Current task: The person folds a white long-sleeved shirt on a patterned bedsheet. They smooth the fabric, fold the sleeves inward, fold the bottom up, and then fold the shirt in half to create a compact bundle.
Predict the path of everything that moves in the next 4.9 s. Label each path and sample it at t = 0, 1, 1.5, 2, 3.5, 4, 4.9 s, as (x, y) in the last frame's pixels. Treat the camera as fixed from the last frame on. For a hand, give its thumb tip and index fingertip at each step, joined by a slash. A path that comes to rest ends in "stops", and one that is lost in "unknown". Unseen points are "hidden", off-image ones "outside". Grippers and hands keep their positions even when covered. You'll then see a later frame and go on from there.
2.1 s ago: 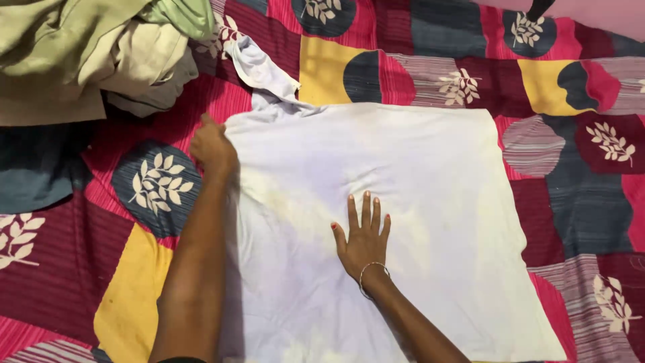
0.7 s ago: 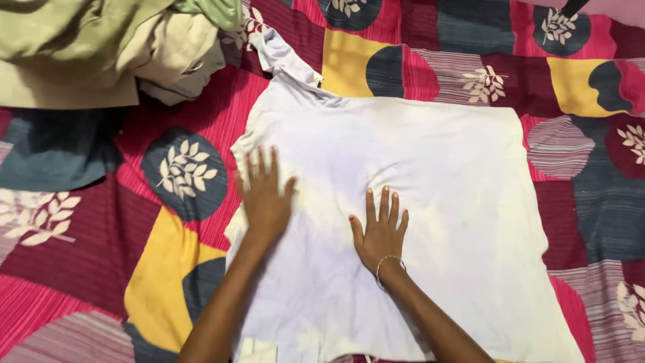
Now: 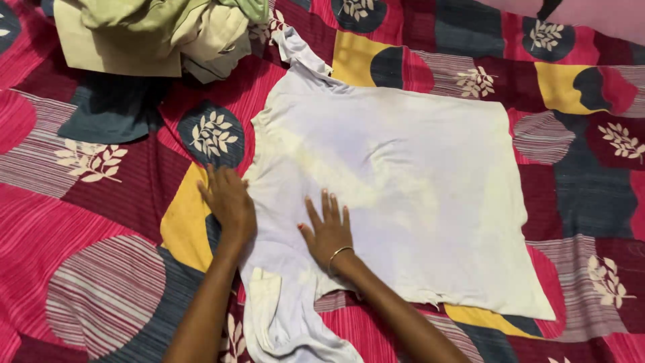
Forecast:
left hand: (245, 178)/(232, 170) (290, 220)/(268, 195) (287, 216)/(266, 193) (358, 226)/(341, 195) (378, 259)/(371, 224) (379, 254)/(368, 220) (336, 226)/(318, 201)
right hand: (301, 226)/(310, 197) (423, 234)/(438, 216) (435, 238)/(444, 218) (378, 244)/(385, 212) (487, 231)/(503, 213) (482, 229)/(497, 213) (503, 251)/(518, 232)

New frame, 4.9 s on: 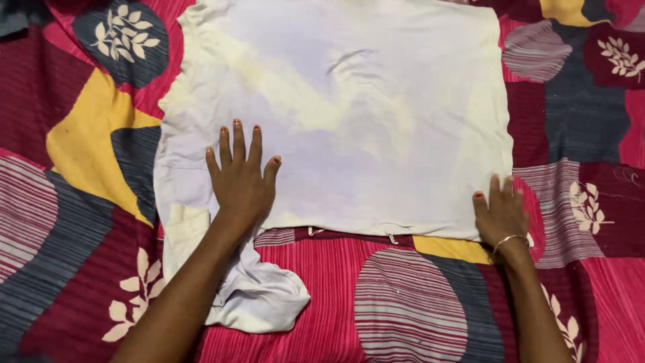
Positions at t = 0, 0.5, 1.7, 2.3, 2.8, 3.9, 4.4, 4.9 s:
white long-sleeved shirt: (343, 107) (343, 107) (343, 107) (336, 106) (341, 88) (340, 79) stops
left hand: (277, 159)/(256, 127) (333, 210)/(325, 165) (335, 230)/(344, 209) (242, 241)/(258, 211) (235, 161)/(236, 162) (254, 97)/(239, 100) (350, 187)/(343, 146) (398, 156)/(396, 129)
right hand: (475, 194)/(496, 174) (502, 207)/(522, 208) (392, 235)/(384, 203) (505, 242)/(494, 222) (543, 188)/(538, 179) (509, 136)/(509, 133) (459, 169)/(469, 144) (415, 151)/(423, 124)

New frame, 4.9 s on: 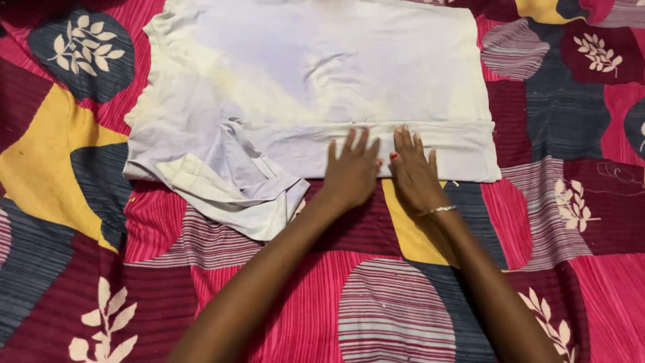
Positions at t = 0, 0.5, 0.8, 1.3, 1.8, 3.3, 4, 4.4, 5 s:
white long-sleeved shirt: (319, 93) (319, 93) (319, 93) (319, 93) (319, 93) (302, 92) (308, 91) stops
left hand: (377, 164)/(375, 137) (363, 165)/(356, 129) (362, 166)/(355, 130) (362, 169)/(354, 131) (242, 142)/(234, 119) (129, 138)/(122, 140) (198, 111)/(227, 121) (197, 112)/(219, 115) (157, 96)/(195, 102)
right hand: (396, 158)/(403, 131) (449, 135)/(462, 112) (435, 138)/(460, 114) (376, 156)/(384, 126) (379, 158)/(389, 128) outside (347, 26)/(334, 20) (255, 163)/(262, 131) (437, 93)/(424, 78)

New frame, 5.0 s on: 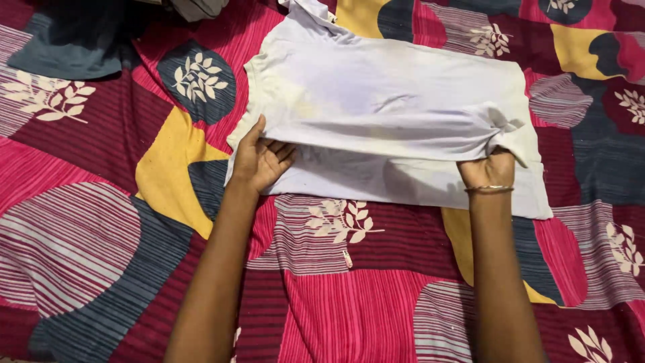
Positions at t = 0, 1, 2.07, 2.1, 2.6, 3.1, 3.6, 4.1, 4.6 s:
left hand: (260, 119)/(283, 125) (257, 142)/(269, 146) (282, 147)/(269, 136) (284, 149)/(270, 138) (277, 149)/(263, 149) (257, 155)/(242, 159) (249, 176)/(238, 161) (232, 168)/(230, 166) (225, 164)/(218, 155)
right hand: (499, 122)/(486, 109) (492, 161)/(494, 149) (405, 126)/(405, 119) (386, 125)/(385, 118) (339, 107)/(336, 96) (351, 106)/(348, 98) (294, 175)/(296, 144) (282, 174)/(269, 155) (308, 188)/(296, 157)

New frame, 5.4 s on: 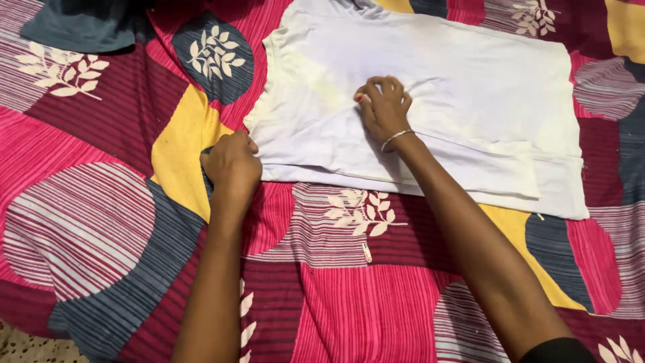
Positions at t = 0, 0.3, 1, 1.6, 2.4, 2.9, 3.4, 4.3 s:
left hand: (249, 151)/(251, 148) (272, 153)/(253, 151) (361, 135)/(353, 111) (366, 145)/(354, 110) (383, 132)/(384, 123) (393, 137)/(378, 106) (393, 141)/(375, 106) (388, 143)/(375, 105)
right hand: (360, 101)/(359, 97) (362, 106)/(367, 102) (361, 158)/(379, 125) (526, 157)/(546, 148) (535, 142)/(542, 149) (517, 152)/(526, 139) (428, 154)/(444, 130) (454, 149)/(472, 126)

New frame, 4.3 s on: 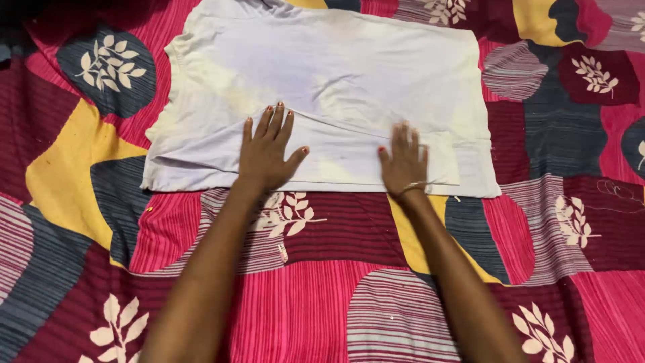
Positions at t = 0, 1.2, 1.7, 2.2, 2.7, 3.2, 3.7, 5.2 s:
left hand: (306, 149)/(289, 111) (309, 144)/(296, 107) (262, 124)/(241, 94) (206, 146)/(190, 109) (289, 151)/(275, 112) (276, 153)/(266, 118) stops
right hand: (380, 148)/(398, 123) (367, 157)/(380, 131) (427, 153)/(446, 133) (442, 165)/(458, 144) (359, 161)/(371, 133) (451, 166)/(461, 142) (508, 186)/(514, 179) (515, 193)/(516, 192)

